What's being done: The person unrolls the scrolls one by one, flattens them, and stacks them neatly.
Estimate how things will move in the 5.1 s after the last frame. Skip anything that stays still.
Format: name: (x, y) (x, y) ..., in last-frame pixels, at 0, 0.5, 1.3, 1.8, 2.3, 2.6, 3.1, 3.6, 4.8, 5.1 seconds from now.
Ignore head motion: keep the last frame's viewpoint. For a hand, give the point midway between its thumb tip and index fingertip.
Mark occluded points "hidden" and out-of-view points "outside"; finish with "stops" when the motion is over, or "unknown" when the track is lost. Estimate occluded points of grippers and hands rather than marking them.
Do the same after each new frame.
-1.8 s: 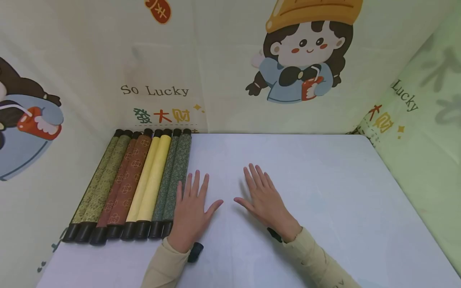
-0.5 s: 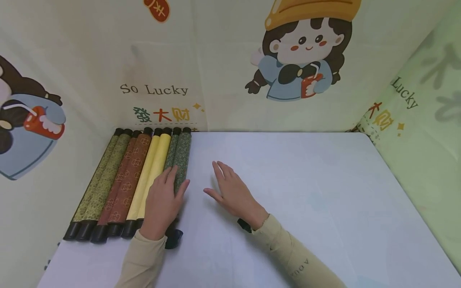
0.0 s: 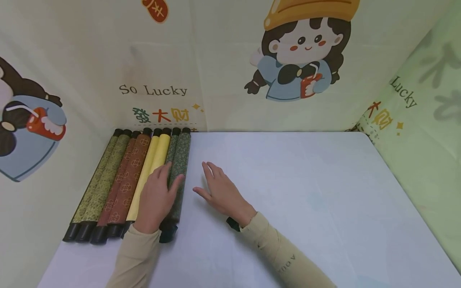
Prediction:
right hand: (197, 177) (189, 177) (183, 178) (177, 180) stops

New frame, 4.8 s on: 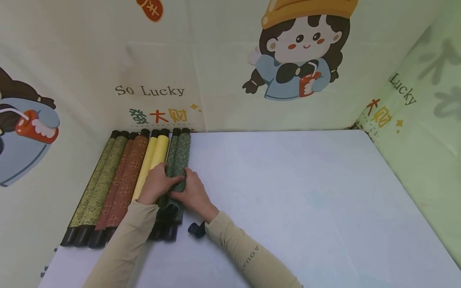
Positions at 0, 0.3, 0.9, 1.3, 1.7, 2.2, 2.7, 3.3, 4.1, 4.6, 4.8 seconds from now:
dark green patterned scroll: (174, 177) (175, 177) (178, 177) (180, 176) (182, 176) (187, 175) (190, 174) (196, 173) (207, 173) (215, 175) (219, 176)
left hand: (171, 171) (173, 173) (174, 173) (177, 171) (177, 172) (180, 170) (183, 170) (188, 170) (200, 171) (209, 173) (213, 173)
right hand: (175, 180) (177, 180) (180, 181) (183, 179) (185, 179) (190, 177) (193, 177) (200, 177) (211, 176) (219, 178) (222, 178)

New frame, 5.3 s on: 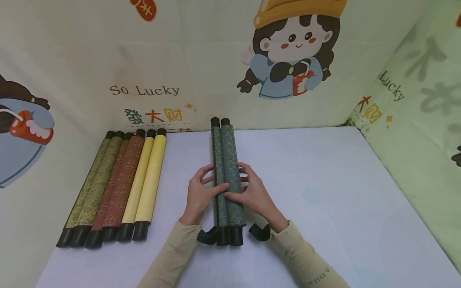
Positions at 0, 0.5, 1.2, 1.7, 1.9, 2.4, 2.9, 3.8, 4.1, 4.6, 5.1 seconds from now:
dark green patterned scroll: (226, 177) (234, 180) (237, 183) (237, 184) (238, 184) (239, 185) (240, 184) (244, 185) (243, 184) (237, 185) (230, 185)
left hand: (220, 174) (228, 178) (231, 182) (230, 184) (230, 184) (229, 184) (230, 186) (233, 186) (231, 187) (222, 188) (212, 189)
right hand: (229, 178) (238, 181) (241, 184) (242, 185) (243, 185) (247, 185) (251, 185) (252, 189) (253, 188) (251, 187) (248, 186)

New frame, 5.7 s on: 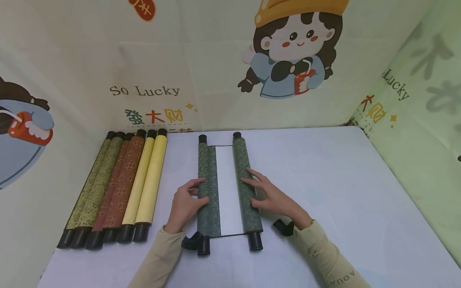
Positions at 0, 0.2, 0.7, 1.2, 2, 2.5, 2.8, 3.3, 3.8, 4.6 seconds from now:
dark green patterned scroll: (225, 187) (225, 187) (226, 188) (226, 187) (229, 188) (231, 188) (232, 188) (235, 187) (238, 187) (240, 187)
right hand: (246, 190) (245, 190) (247, 190) (247, 195) (258, 194) (263, 194) (262, 196) (272, 192) (273, 193) (280, 194)

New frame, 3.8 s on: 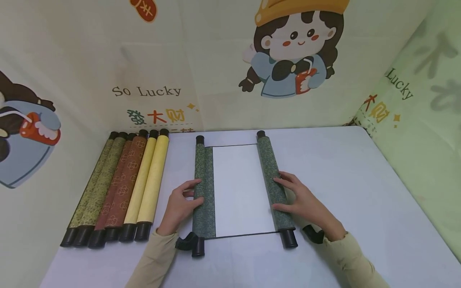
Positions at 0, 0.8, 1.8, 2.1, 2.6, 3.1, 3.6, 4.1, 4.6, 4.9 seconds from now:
dark green patterned scroll: (238, 187) (241, 187) (245, 188) (246, 187) (249, 187) (251, 187) stops
right hand: (274, 193) (281, 194) (290, 193) (295, 191) (301, 191) (302, 192) (311, 190) stops

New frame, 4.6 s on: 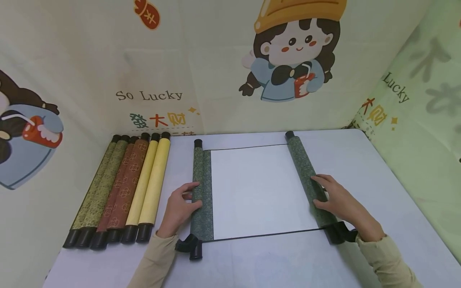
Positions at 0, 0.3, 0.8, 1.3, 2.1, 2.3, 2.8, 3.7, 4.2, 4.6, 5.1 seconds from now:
left hand: (198, 195) (194, 195) (189, 195) (187, 195) (183, 195) stops
right hand: (314, 191) (314, 190) (310, 191) (316, 189) (318, 190) (320, 191) (322, 193) (333, 186) (334, 184) (337, 182) (339, 181)

